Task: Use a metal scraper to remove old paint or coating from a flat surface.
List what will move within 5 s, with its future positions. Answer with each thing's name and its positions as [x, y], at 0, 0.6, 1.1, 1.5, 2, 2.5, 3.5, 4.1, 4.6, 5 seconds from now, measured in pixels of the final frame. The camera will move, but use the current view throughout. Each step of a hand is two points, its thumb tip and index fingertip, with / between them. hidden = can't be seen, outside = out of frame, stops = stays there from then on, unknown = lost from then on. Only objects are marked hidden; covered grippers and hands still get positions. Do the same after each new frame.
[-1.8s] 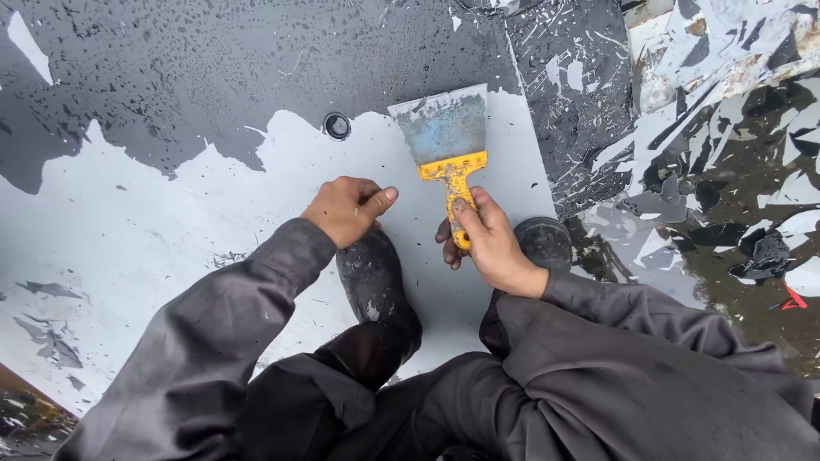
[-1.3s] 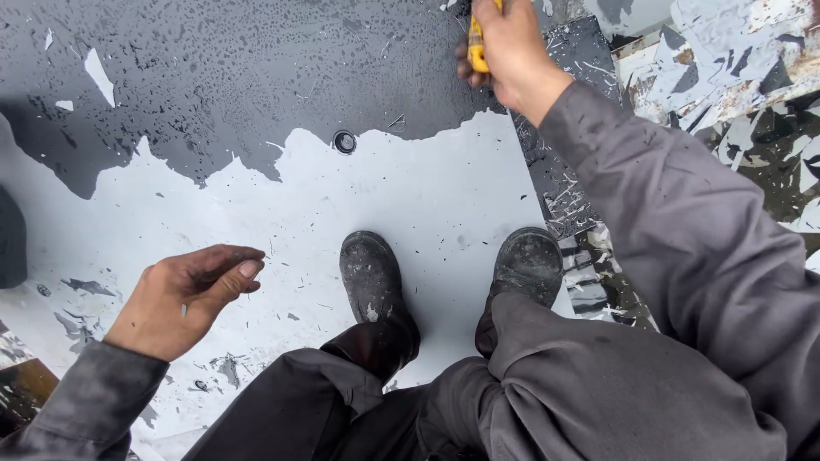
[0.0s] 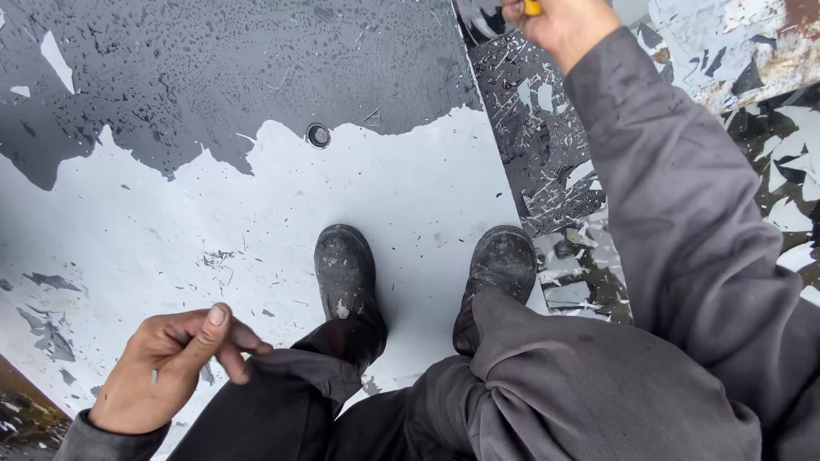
metal scraper with yellow handle: [530, 6] [484, 106] [472, 152] [467, 126] [462, 63] [473, 192] [465, 82] [450, 192] [452, 181] [448, 171]
left hand: [213, 319]/[235, 338] [214, 302]/[243, 278] [172, 306]/[215, 295] [225, 270]/[267, 300] [279, 258]/[301, 286] [398, 213]/[420, 222] [448, 58]/[448, 69] [437, 164]/[446, 169] [436, 157]/[439, 163] [434, 142]/[434, 155]
right hand: outside [483, 124]/[478, 129] [472, 163]/[468, 168] [465, 150]/[459, 158] [459, 29]/[454, 49] [474, 225]/[472, 234] [441, 114]/[436, 119] [452, 185]/[470, 181] [452, 171]/[466, 165] [449, 154]/[462, 146]

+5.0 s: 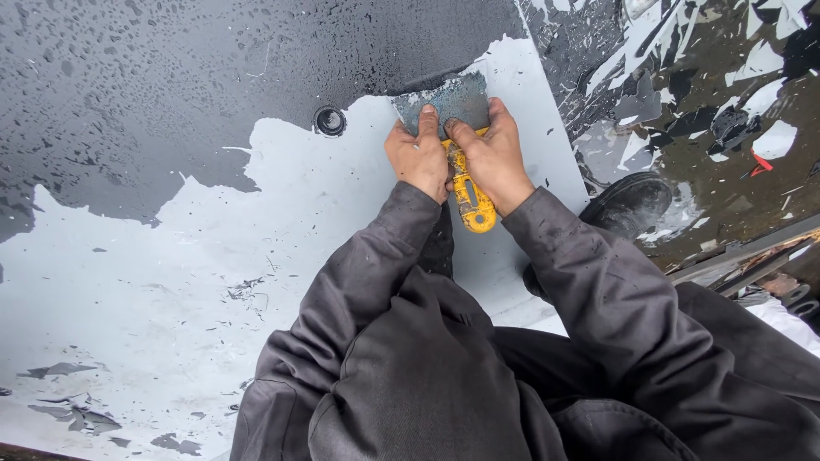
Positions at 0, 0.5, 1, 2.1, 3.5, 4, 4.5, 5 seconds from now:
metal scraper with yellow handle: [454, 141] [455, 142] [434, 88] [434, 136] [508, 123] [499, 9] [516, 141] [532, 125]
left hand: [429, 110]/[431, 123] [427, 108]/[428, 121] [416, 47]/[420, 54] [407, 124]/[414, 121] [487, 96]/[494, 96] outside [501, 113]/[500, 122] [514, 91]/[517, 99]
right hand: [454, 124]/[465, 108] [453, 126]/[465, 110] [442, 58]/[461, 44] [434, 120]/[443, 107] [527, 101]/[532, 93] outside [537, 124]/[535, 119] [548, 103]/[555, 95]

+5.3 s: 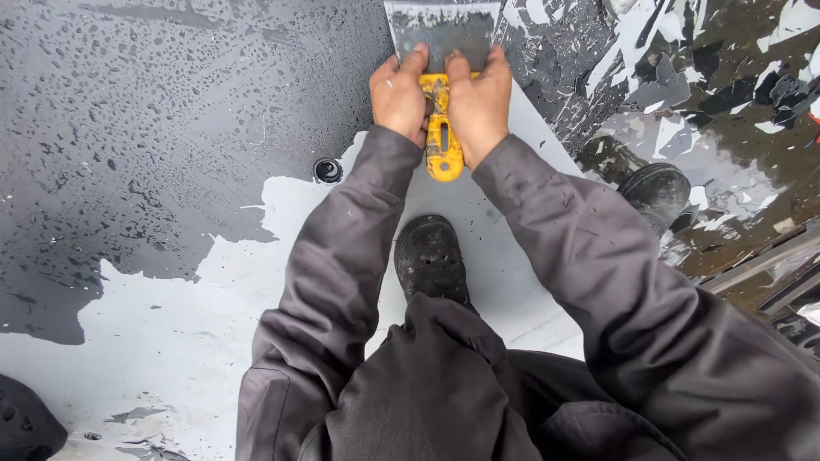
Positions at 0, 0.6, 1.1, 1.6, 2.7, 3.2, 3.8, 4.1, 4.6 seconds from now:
metal scraper with yellow handle: [441, 77] [483, 155] [479, 117] [489, 123] [478, 123] [517, 142] [480, 32] [479, 148] [497, 128]
left hand: [423, 50]/[432, 54] [459, 116]/[468, 126] [455, 75]/[462, 89] [472, 69]/[479, 76] [474, 72]/[478, 83] [476, 105]/[482, 108] outside/[449, 1] [444, 120]/[451, 115] [399, 158]/[402, 154]
right hand: [457, 56]/[465, 50] [495, 135]/[496, 133] [491, 94]/[494, 90] [507, 91]/[509, 87] [498, 102]/[499, 102] [522, 127]/[529, 120] [492, 3]/[492, 8] [485, 116]/[486, 115] [490, 117]/[513, 105]

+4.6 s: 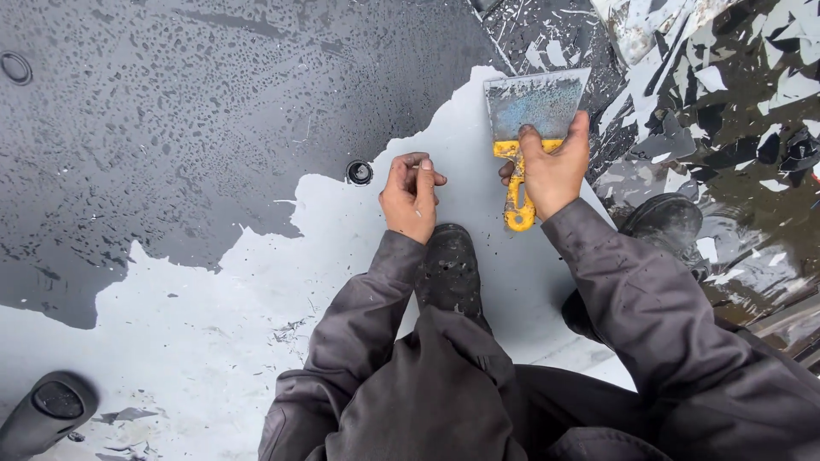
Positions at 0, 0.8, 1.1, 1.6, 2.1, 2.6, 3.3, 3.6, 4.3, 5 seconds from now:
metal scraper with yellow handle: [529, 141] [519, 116] [513, 115] [438, 97] [492, 122] [536, 128] [496, 126] [500, 136] [527, 145] [463, 134]
left hand: [427, 164]/[429, 161] [445, 183]/[438, 181] [447, 182]/[439, 180] [449, 187]/[441, 189] [453, 186]/[442, 187] [449, 185]/[439, 188] stops
right hand: [524, 130]/[548, 119] [511, 109]/[532, 87] [505, 106]/[528, 87] [432, 95]/[448, 67] [473, 117]/[491, 92] [524, 116]/[540, 100] [497, 106]/[508, 103] [500, 117]/[511, 116] [524, 132]/[543, 115] [458, 130]/[475, 107]

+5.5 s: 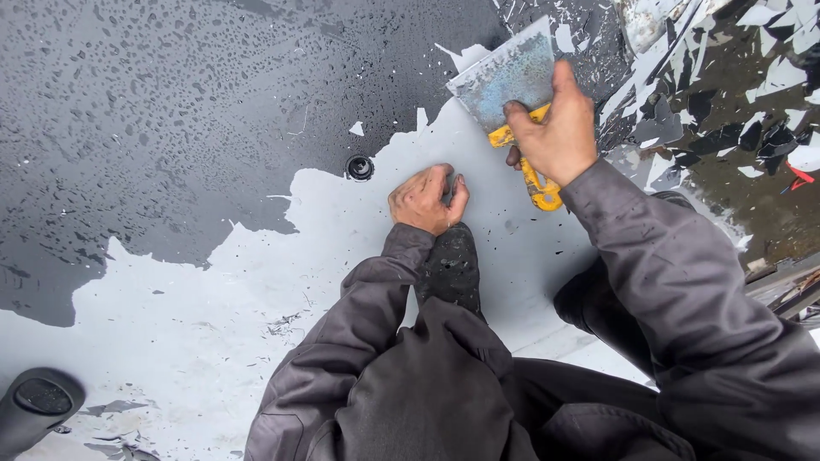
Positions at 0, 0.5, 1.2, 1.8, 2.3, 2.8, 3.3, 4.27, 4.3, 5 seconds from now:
metal scraper with yellow handle: [516, 115] [500, 115] [365, 122] [408, 124] [482, 107] [526, 104] [397, 129] [472, 131] [471, 156] [431, 136]
left hand: [459, 176]/[450, 172] [457, 181]/[449, 173] [461, 195]/[446, 179] [462, 187]/[449, 180] [458, 180]/[449, 175] [457, 178]/[449, 174] [452, 190]/[440, 187] [433, 178]/[436, 170] [427, 176]/[434, 169] [398, 100]/[408, 107]
right hand: [504, 101]/[525, 77] [487, 111]/[500, 76] [362, 112]/[374, 75] [412, 111]/[432, 81] [467, 98]/[490, 75] [522, 86]/[547, 65] [395, 125]/[409, 90] [467, 109]/[486, 94] [464, 136]/[481, 119] [426, 122]/[436, 108]

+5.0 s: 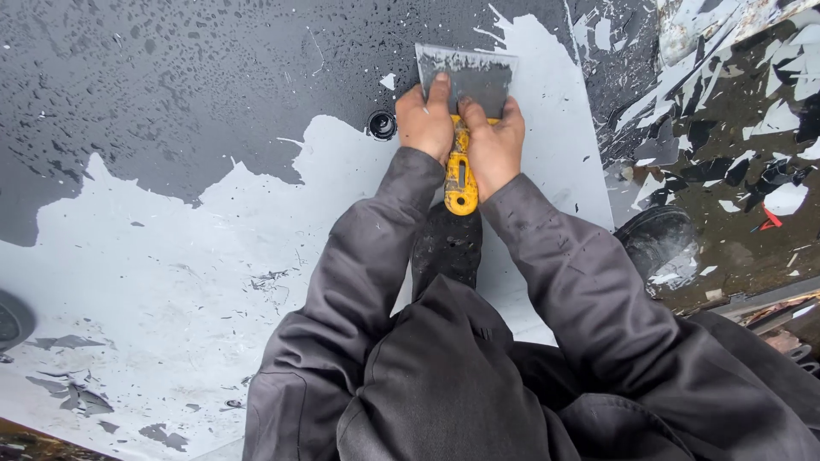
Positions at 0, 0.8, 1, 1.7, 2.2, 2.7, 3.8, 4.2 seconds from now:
metal scraper with yellow handle: [464, 118] [450, 186] [447, 174] [472, 174] [452, 160] [460, 156] [448, 181] [449, 184]
left hand: [440, 74]/[444, 84] [414, 148]/[425, 146] [413, 138]/[422, 140] [430, 144]/[446, 144] [411, 124]/[427, 123] [414, 136]/[434, 132] [414, 144]/[427, 156] [418, 144]/[428, 158]
right hand: [467, 101]/[477, 90] [446, 170]/[457, 160] [441, 161]/[452, 152] [462, 160]/[475, 143] [446, 146]/[457, 129] [449, 149]/[460, 128] [442, 167]/[451, 158] [443, 170]/[454, 163]

